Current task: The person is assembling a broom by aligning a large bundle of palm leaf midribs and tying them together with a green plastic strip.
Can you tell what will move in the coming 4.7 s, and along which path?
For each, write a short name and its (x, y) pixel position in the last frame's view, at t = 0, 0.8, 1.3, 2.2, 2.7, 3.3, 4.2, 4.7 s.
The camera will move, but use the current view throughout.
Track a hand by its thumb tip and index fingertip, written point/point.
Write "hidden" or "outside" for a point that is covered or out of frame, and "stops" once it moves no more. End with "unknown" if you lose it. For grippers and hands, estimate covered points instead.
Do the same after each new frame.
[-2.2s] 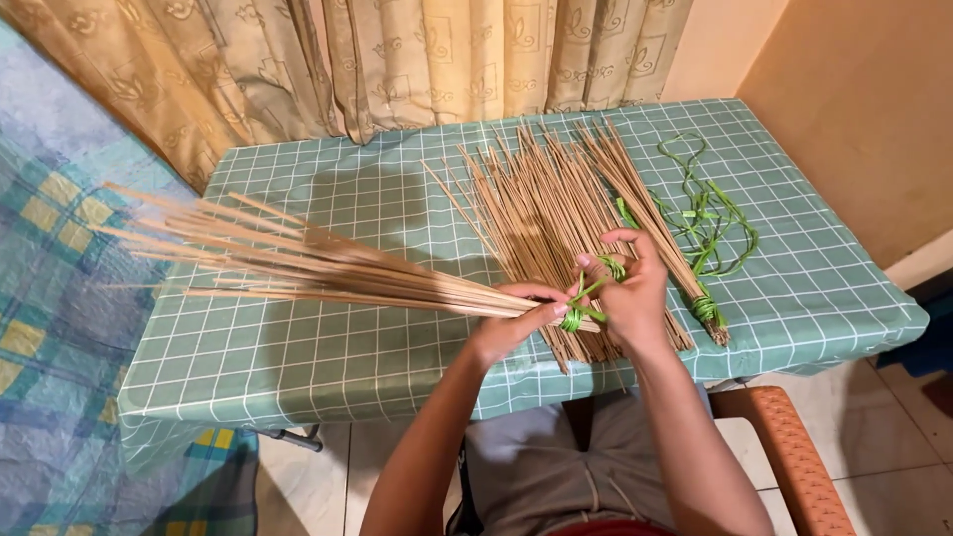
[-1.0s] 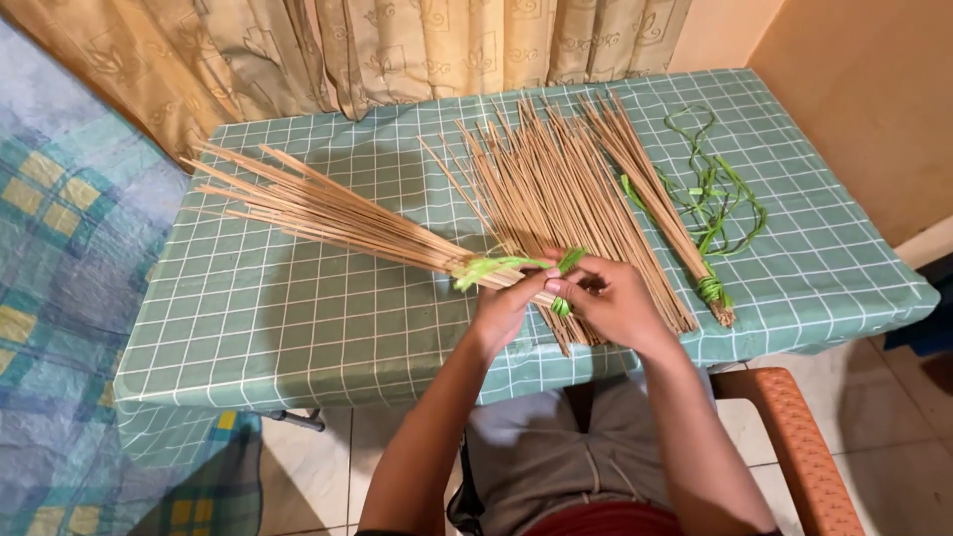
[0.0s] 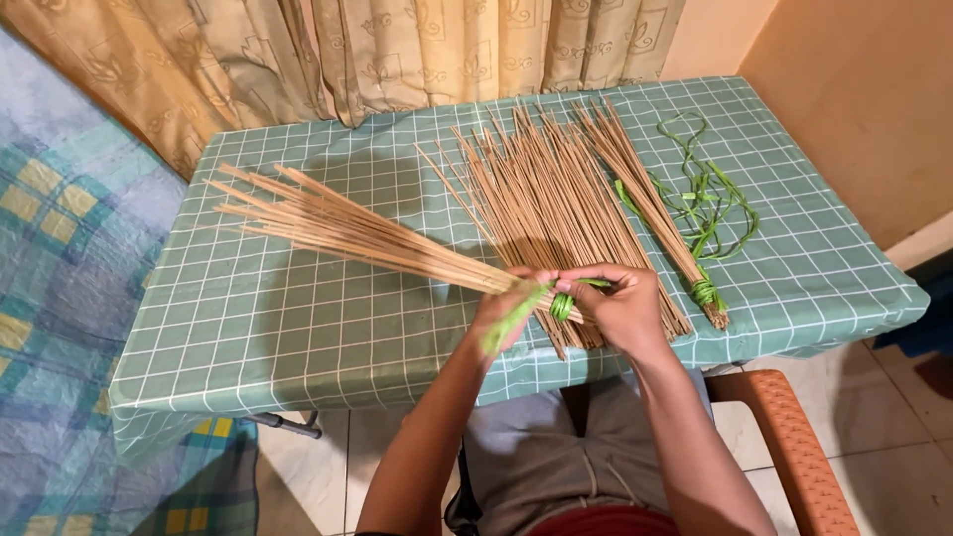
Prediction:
tied bundle of palm leaf midribs: (402, 250) (331, 280) (347, 271) (361, 270) (375, 275) (365, 248) (632, 185) (654, 187)
green plastic strip: (560, 304) (555, 302) (549, 301) (553, 291) (542, 279) (537, 283) (662, 259) (710, 249)
left hand: (548, 279)/(549, 270) (556, 284)/(556, 274) (555, 278)/(557, 268) (557, 282)/(554, 243) (533, 256)/(528, 241) (522, 248)/(512, 236) (541, 265)/(537, 251) (523, 267)/(526, 262)
right hand: (554, 280)/(559, 269) (550, 296)/(550, 298) (554, 289)/(561, 292) (554, 290)/(557, 293) (546, 295)/(553, 300) (535, 306)/(543, 309) (648, 280)/(654, 240) (677, 279)/(669, 242)

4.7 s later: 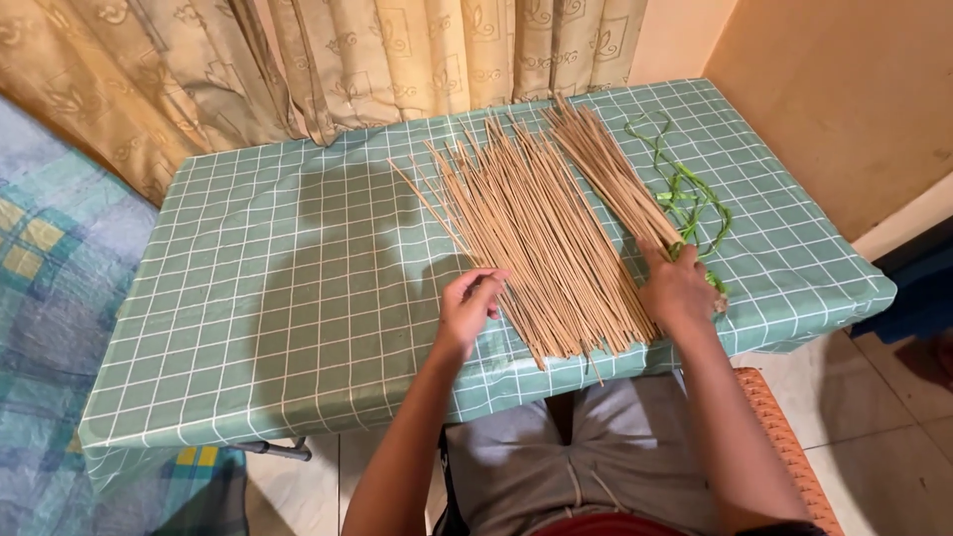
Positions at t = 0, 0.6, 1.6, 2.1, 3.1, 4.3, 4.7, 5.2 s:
tied bundle of palm leaf midribs: (622, 194) (627, 214) stops
green plastic strip: (679, 253) (687, 280) stops
untied bunch of palm leaf midribs: hidden hidden (465, 208) (463, 199) (469, 202) (478, 190) stops
left hand: (496, 280)/(500, 275) (492, 275)/(494, 277) (509, 244)/(525, 260) (491, 236)/(517, 244) (492, 270)/(512, 255) (508, 257)/(549, 279) (501, 268)/(522, 286) (496, 266)/(521, 280)
right hand: (653, 282)/(643, 246) (601, 276)/(601, 253) (526, 300)/(521, 281) (586, 267)/(550, 255) (594, 282)/(596, 278) (596, 305)/(567, 298) (566, 311)/(576, 286) (603, 287)/(605, 252)

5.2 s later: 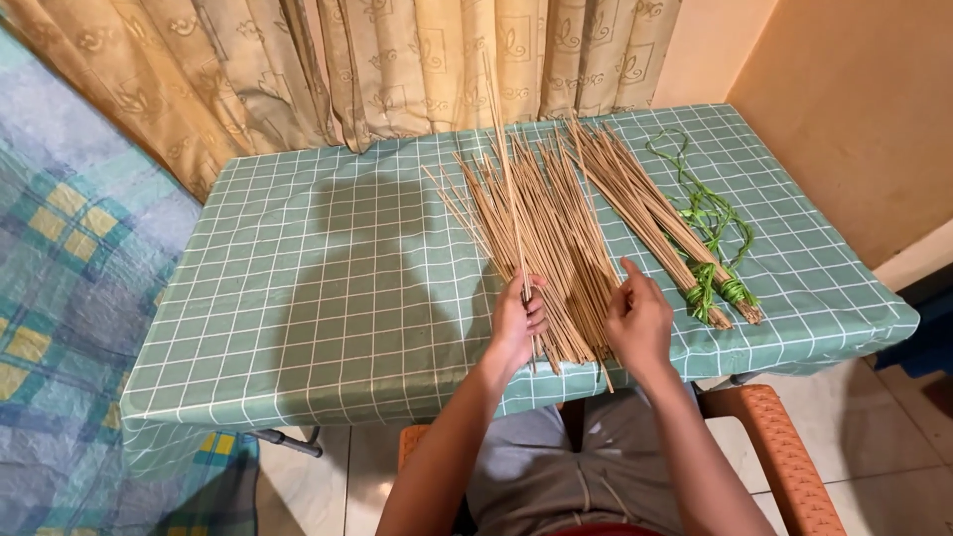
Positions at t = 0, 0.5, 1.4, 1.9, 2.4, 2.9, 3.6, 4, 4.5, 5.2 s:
untied bunch of palm leaf midribs: (509, 194) (502, 191) (483, 204) (505, 207) (496, 204) (505, 195) (513, 209) (475, 208) (499, 196) (504, 202)
left hand: (518, 270)/(541, 285) (537, 259)/(555, 278) (501, 247)/(543, 265) (520, 267)/(546, 287) (511, 270)/(537, 287) (531, 272)/(555, 293) (532, 281)/(562, 300) (499, 272)/(526, 289) (517, 272)/(543, 288) (538, 264)/(552, 281)
right hand: (620, 296)/(623, 263) (562, 334)/(564, 306) (672, 331)/(632, 318) (600, 317)/(611, 299) (632, 299)/(632, 272) (549, 346)/(546, 331) (597, 335)/(578, 325) (597, 328)/(596, 303) (597, 302)/(592, 290) (551, 330)/(550, 315)

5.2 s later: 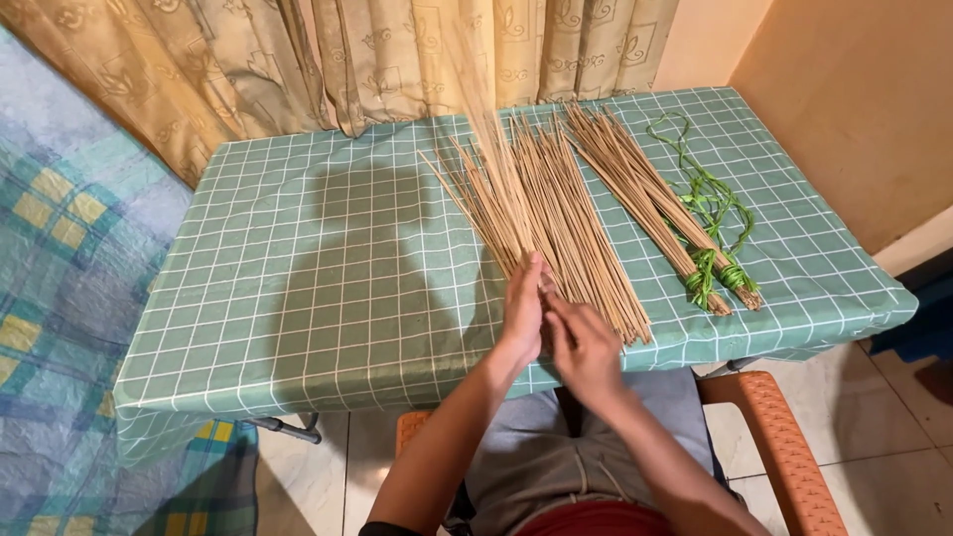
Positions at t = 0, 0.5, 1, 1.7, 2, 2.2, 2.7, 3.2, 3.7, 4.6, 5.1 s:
untied bunch of palm leaf midribs: (502, 186) (470, 208) (472, 181) (482, 190) (470, 201) (501, 180) (468, 177) (496, 174) (488, 195) (455, 193) (478, 184)
left hand: (536, 250)/(550, 266) (499, 261)/(536, 276) (495, 257)/(525, 278) (512, 263)/(539, 283) (504, 254)/(528, 265) (518, 265)/(558, 286) (493, 259)/(522, 283) (524, 243)/(539, 270) (516, 248)/(532, 268) (484, 254)/(523, 269) (508, 264)/(534, 280)
right hand: (549, 317)/(548, 301) (586, 322)/(565, 310) (572, 299)/(575, 279) (551, 316)/(543, 305) (600, 312)/(573, 306) (577, 297)/(552, 292) (592, 291)/(594, 265) (553, 317)/(548, 295) (547, 312)/(548, 287) (586, 335)/(576, 309) (593, 287)/(592, 274)

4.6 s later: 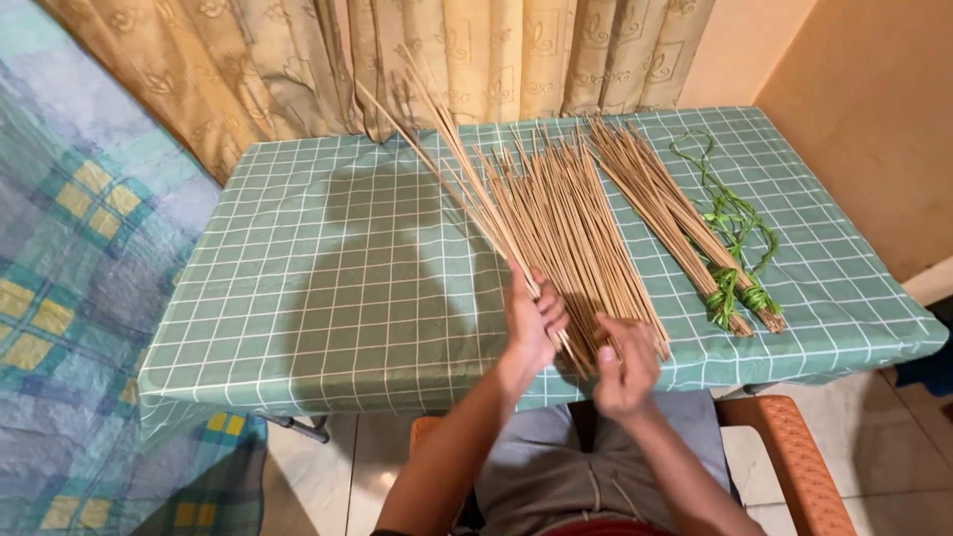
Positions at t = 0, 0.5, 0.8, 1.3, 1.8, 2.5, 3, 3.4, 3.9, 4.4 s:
untied bunch of palm leaf midribs: (479, 201) (502, 192) (503, 192) (505, 193) (491, 199) (496, 188) (503, 187) (521, 202) (489, 191) (511, 195)
left hand: (505, 262)/(543, 279) (528, 273)/(553, 290) (523, 270)/(549, 288) (527, 267)/(548, 288) (519, 264)/(549, 294) (510, 267)/(545, 294) (510, 268)/(542, 295) (558, 262)/(566, 287) (500, 262)/(538, 286) (521, 276)/(557, 306)
right hand: (605, 348)/(595, 321) (612, 301)/(613, 287) (596, 322)/(603, 299) (642, 304)/(641, 273) (553, 350)/(558, 344) (590, 323)/(603, 314) (641, 323)/(641, 283) (584, 341)/(569, 302) (588, 343)/(580, 340) (591, 314)/(600, 304)

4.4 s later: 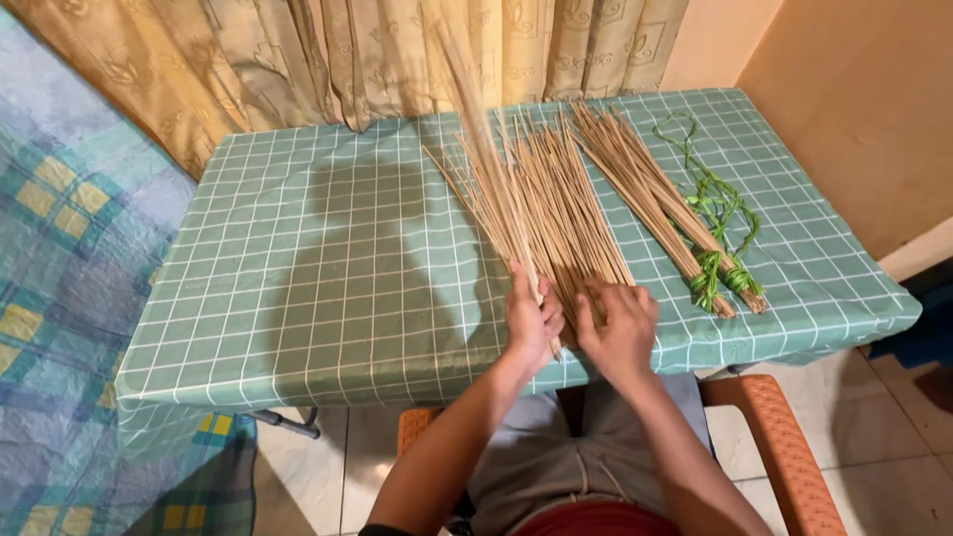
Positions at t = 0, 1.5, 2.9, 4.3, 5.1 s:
untied bunch of palm leaf midribs: (494, 179) (470, 194) (475, 191) (485, 185) (471, 177)
left hand: (506, 262)/(544, 291) (522, 239)/(547, 286) (488, 257)/(529, 286) (532, 257)/(560, 298) (489, 257)/(531, 288)
right hand: (578, 298)/(587, 287) (575, 318)/(574, 315) (637, 303)/(638, 260) (594, 312)/(583, 297) (649, 313)/(649, 266)

